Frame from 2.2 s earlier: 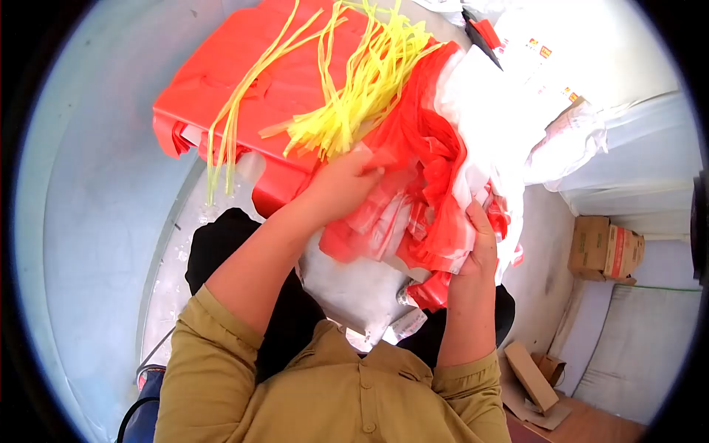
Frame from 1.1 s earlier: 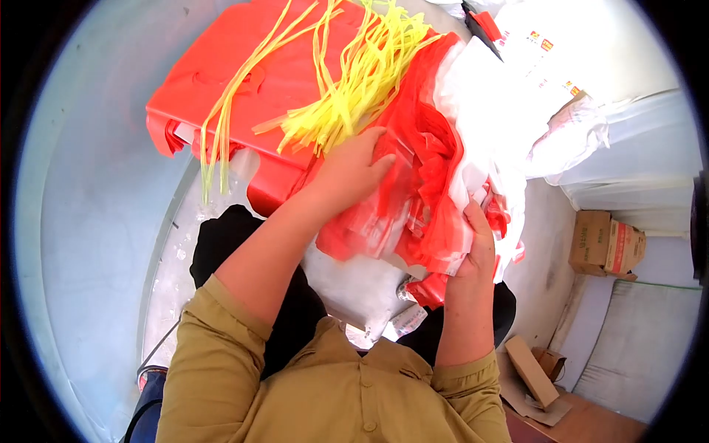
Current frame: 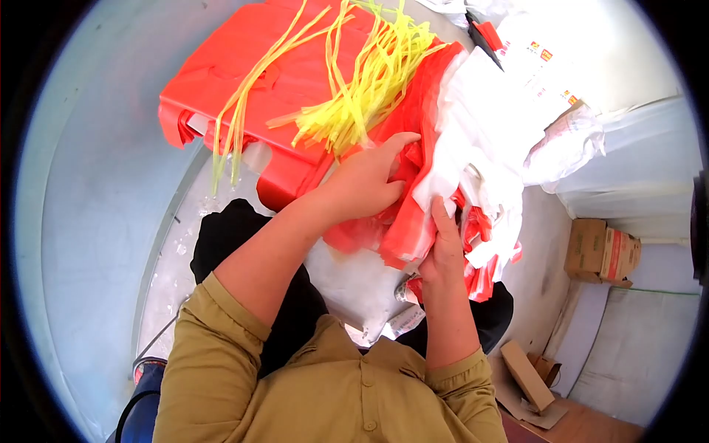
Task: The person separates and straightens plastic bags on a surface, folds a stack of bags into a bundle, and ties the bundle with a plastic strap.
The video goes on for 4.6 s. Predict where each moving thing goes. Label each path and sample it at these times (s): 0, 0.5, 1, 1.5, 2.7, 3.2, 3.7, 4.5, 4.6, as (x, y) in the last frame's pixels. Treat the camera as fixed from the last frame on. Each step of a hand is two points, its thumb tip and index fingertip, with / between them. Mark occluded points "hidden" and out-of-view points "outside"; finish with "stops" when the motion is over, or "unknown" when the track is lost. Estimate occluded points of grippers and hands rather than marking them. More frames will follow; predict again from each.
stack of red and white plastic bags: (443, 166) (441, 166) (439, 165) (436, 167) (451, 162) (445, 161) (443, 161) (458, 164) (459, 164)
left hand: (394, 185)/(413, 141) (395, 133)/(398, 127) (401, 150)/(401, 176) (379, 143)/(380, 152) (403, 173)/(408, 152) (394, 190)/(398, 139) (383, 198)/(417, 143) (417, 149)/(411, 127) (418, 148)/(412, 124)
right hand: (436, 196)/(435, 182) (470, 186)/(451, 164) (455, 192)/(444, 180) (492, 178)/(473, 159) (500, 178)/(488, 162) (430, 210)/(431, 194) (434, 208)/(433, 191) (519, 178)/(511, 160) (519, 176)/(510, 163)

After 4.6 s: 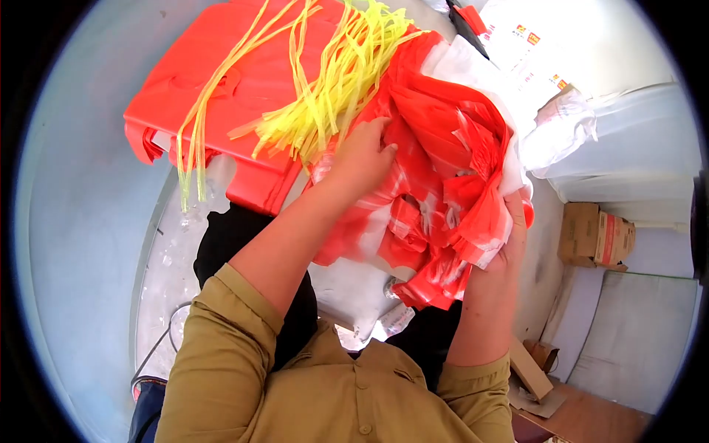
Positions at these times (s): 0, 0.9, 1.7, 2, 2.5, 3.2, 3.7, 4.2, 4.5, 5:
stack of red and white plastic bags: (439, 164) (433, 170) (434, 171) (435, 168) (437, 171) (439, 174) (433, 170) (425, 170) (429, 174) (449, 163)
left hand: (394, 147)/(386, 120) (385, 174)/(371, 197) (382, 167)/(377, 175) (398, 166)/(379, 180) (405, 174)/(377, 196) (406, 200)/(376, 210) (389, 232)/(386, 215) (382, 251)/(386, 234) (347, 159)/(355, 150) (401, 149)/(396, 121)
right hand: (506, 179)/(496, 161) (484, 189)/(471, 169) (483, 193)/(473, 174) (483, 191)/(471, 171) (489, 187)/(475, 167) (480, 191)/(469, 171) (427, 218)/(425, 201) (420, 221)/(413, 200) (496, 185)/(483, 162) (516, 174)/(516, 159)

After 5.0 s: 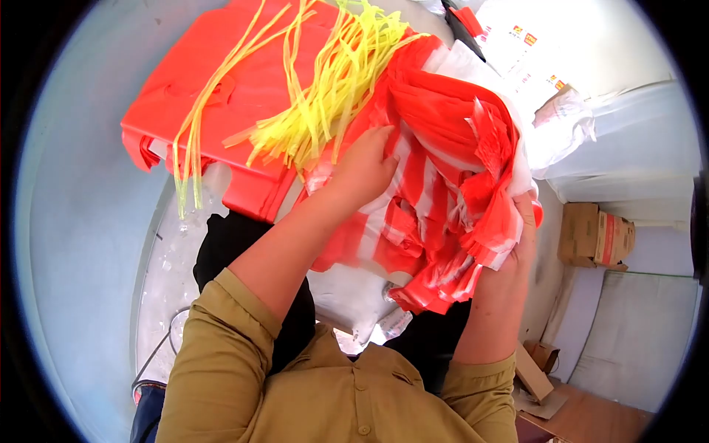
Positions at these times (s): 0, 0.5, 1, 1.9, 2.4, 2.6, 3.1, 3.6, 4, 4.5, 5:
stack of red and white plastic bags: (443, 168) (444, 173) (431, 175) (424, 175) stops
left hand: (396, 155)/(391, 126) (387, 168)/(388, 158) (387, 184)/(371, 213) (377, 207)/(366, 173) (385, 206)/(373, 161) (383, 210)/(372, 160) (379, 208)/(371, 178) (374, 210)/(362, 204) (379, 204)/(366, 205) (383, 206)/(373, 169) (383, 220)/(375, 185)
right hand: (511, 179)/(511, 164) (498, 187)/(496, 172) (488, 189)/(485, 171) (461, 210)/(447, 187) (471, 203)/(461, 181) (472, 204)/(460, 182) (470, 202)/(463, 182) (462, 210)/(452, 188) (460, 211)/(453, 188) (462, 211)/(458, 189) (465, 209)/(459, 188)

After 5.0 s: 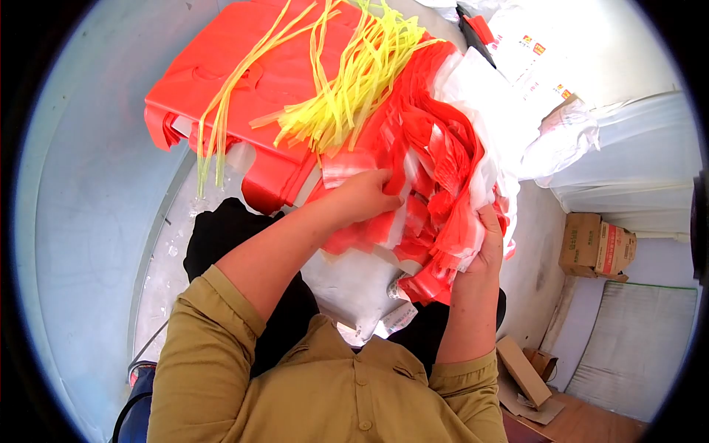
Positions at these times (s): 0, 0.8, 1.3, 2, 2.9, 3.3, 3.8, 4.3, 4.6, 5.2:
left hand: (399, 207)/(391, 175) (401, 219)/(388, 196) (389, 223)/(378, 202) (373, 224)/(376, 211) (394, 222)/(392, 220) (400, 226)/(397, 216) (378, 197)/(376, 182) (396, 196)/(394, 167) (385, 205)/(378, 157) (385, 207)/(391, 161)
right hand: (477, 197)/(471, 179) (475, 197)/(468, 181) (473, 197)/(466, 178) (474, 198)/(465, 178) (473, 197)/(465, 180) (472, 196)/(463, 181) (434, 215)/(432, 196) (416, 218)/(425, 201) (429, 206)/(425, 198) (425, 198)/(415, 188)

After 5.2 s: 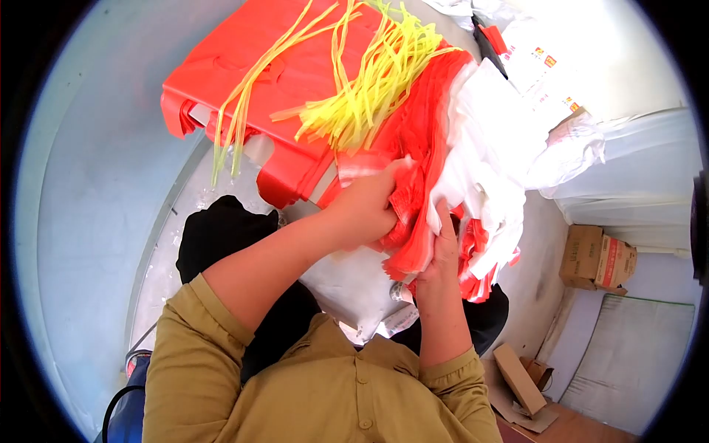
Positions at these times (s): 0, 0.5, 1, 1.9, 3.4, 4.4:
stack of red and white plastic bags: (445, 166) (444, 159) (461, 161) (461, 159) (464, 165) (474, 173)
left hand: (401, 207)/(409, 162) (408, 233)/(428, 202) (405, 168)/(402, 136) (450, 148)/(455, 146) (420, 121)/(407, 98) (440, 140)/(428, 131)
right hand: (438, 199)/(429, 190) (453, 200)/(432, 186) (539, 177)/(521, 158) (499, 186)/(483, 170) (500, 176)/(532, 153) (533, 167)/(540, 156)

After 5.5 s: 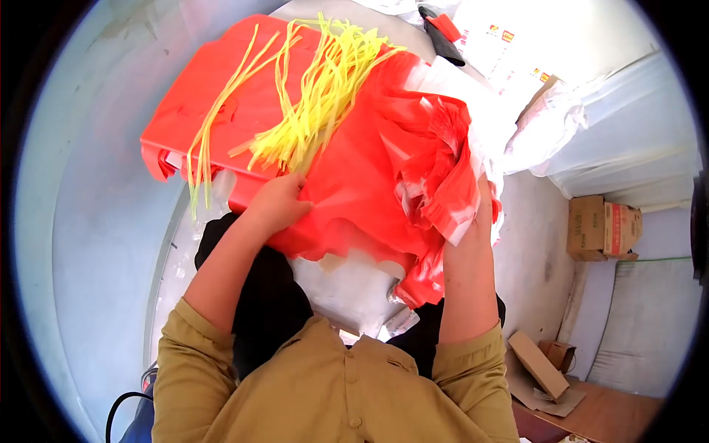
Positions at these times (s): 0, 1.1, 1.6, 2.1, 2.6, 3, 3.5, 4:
stack of red and white plastic bags: (404, 166) (415, 172) (419, 176) (446, 186) (445, 180) (449, 185) (463, 187) (467, 189)
left hand: (306, 204)/(303, 187) (383, 234)/(385, 228) (344, 237)/(350, 225) (349, 199)/(341, 167) (389, 152)/(368, 124) (383, 148)/(374, 110) (438, 249)/(474, 212) (434, 236)/(472, 206)
right hand: (480, 159)/(457, 138) (488, 159)/(475, 142) (375, 216)/(365, 205) (456, 265)/(453, 253) (492, 218)/(490, 206) (501, 215)/(492, 200) (496, 211)/(478, 207) (495, 217)/(477, 215)

